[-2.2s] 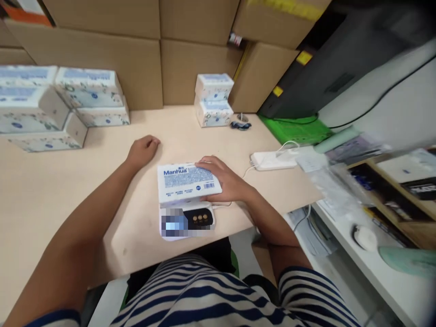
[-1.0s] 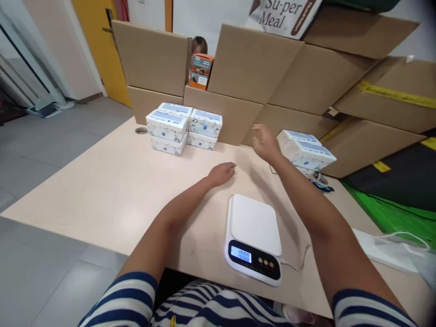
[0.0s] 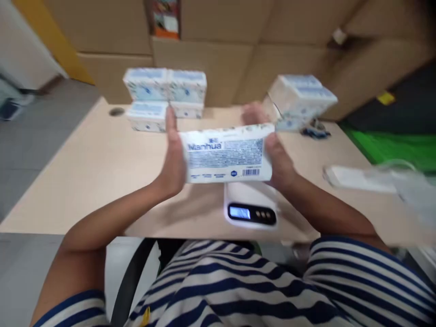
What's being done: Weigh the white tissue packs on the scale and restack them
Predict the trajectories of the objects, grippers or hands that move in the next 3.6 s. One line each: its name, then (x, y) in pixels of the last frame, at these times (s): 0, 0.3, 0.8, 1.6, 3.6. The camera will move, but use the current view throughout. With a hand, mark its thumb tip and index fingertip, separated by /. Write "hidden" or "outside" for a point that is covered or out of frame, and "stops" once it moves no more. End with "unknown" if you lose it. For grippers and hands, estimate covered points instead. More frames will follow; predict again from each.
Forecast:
white Manhua tissue pack: (228, 154) (280, 169) (258, 171) (265, 172) (294, 129)
left hand: (166, 131)/(174, 108) (238, 135)/(247, 124) (228, 142)/(225, 132) (217, 147)/(215, 138) unknown
right hand: (270, 134)/(252, 102) (333, 158)/(306, 131) (314, 163)/(295, 145) (320, 161)/(289, 147) (287, 142)/(288, 124)

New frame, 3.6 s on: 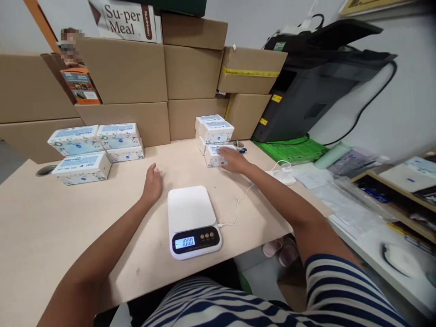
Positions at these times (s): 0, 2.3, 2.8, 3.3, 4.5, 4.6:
white Manhua tissue pack: (82, 168) (89, 189) (95, 193) (183, 196) (193, 202) (194, 204)
right hand: (221, 165)/(217, 151) (90, 205)/(89, 188) (100, 203)/(80, 177) (194, 217)/(176, 174) (199, 220)/(186, 192) (199, 212)/(188, 186)

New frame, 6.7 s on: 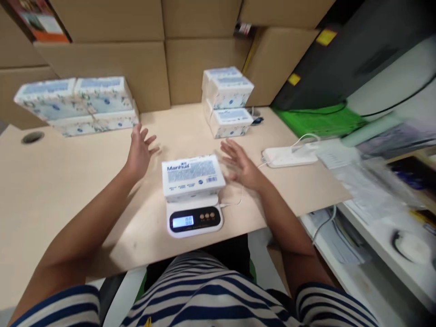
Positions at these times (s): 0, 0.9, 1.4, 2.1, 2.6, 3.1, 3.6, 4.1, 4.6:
white Manhua tissue pack: (193, 176) (234, 103) (231, 107) (232, 116) stops
white Manhua tissue pack: (104, 94) (104, 94) (104, 94) (104, 94) (104, 94) (104, 94) (106, 113) (119, 140) (187, 174)
left hand: (130, 121)/(146, 117) (161, 152)/(161, 145) (160, 150)/(164, 149) (170, 159)/(165, 146) (169, 162)/(164, 149) (168, 174)/(162, 159) (159, 180)/(156, 165) (159, 179)/(156, 164) (160, 174)/(157, 158)
right hand: (229, 177)/(223, 136) (241, 115)/(243, 96) (247, 115)/(243, 98) (233, 166)/(225, 163) (231, 169)/(226, 167) (120, 128)/(104, 103) (103, 118)/(102, 107) (124, 157)/(97, 108) (193, 195)/(173, 151)

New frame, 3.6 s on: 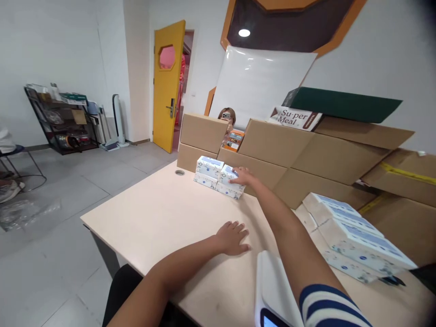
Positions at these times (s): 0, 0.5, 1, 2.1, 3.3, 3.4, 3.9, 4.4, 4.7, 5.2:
white Manhua tissue pack: (232, 176) (243, 198) (295, 267) (311, 277) (311, 277) (311, 277) (311, 277) (307, 269) (289, 218) (296, 206)
left hand: (253, 248)/(248, 231) (252, 247)/(248, 230) (256, 243)/(252, 227) (259, 227)/(258, 222) (256, 221)/(260, 222) (256, 221)/(260, 222) (256, 221)/(259, 223) (255, 223)/(256, 223) (254, 221)/(253, 223) (253, 223)/(251, 222)
right hand: (231, 178)/(233, 172) (242, 211)/(244, 177) (301, 297)/(288, 235) (349, 277)/(407, 261) outside/(402, 282) outside/(403, 284) outside/(391, 278) (308, 303)/(338, 271) (294, 232)/(296, 215) (277, 212)/(277, 207)

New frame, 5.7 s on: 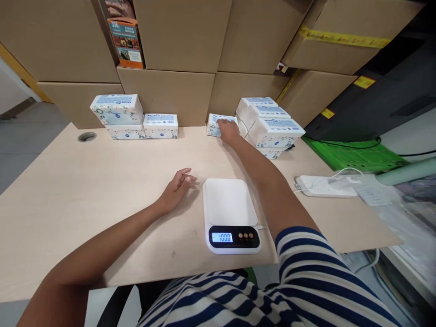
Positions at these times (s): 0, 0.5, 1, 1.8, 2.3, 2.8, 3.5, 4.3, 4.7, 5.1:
white Manhua tissue pack: (161, 125) (161, 125) (161, 125) (161, 125) (161, 125) (161, 141) (246, 156) (245, 190) stops
left hand: (190, 176)/(191, 171) (191, 178)/(192, 172) (191, 179)/(192, 172) (191, 181)/(192, 173) (193, 183)/(194, 175) (194, 187)/(195, 176) (191, 185)/(192, 177) (193, 178)/(197, 176) (191, 177)/(196, 174) (225, 217)/(211, 171)
right hand: (215, 133)/(216, 124) (220, 132)/(219, 122) (219, 131)/(218, 121) (215, 130)/(219, 124) (179, 128)/(178, 119) (169, 150)/(169, 136) (257, 167)/(264, 150) (288, 212)/(278, 160) (318, 183)/(303, 157) (288, 213)/(278, 166)

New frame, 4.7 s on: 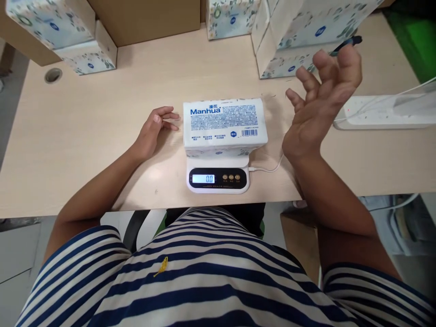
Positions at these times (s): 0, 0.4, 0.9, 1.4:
left hand: (154, 113)/(172, 111) (190, 159)/(182, 103) (199, 147)/(186, 99) (200, 162)/(174, 103)
right hand: (344, 99)/(341, 48) (275, 151)/(283, 78) (243, 166)/(270, 86) (231, 153)/(244, 83)

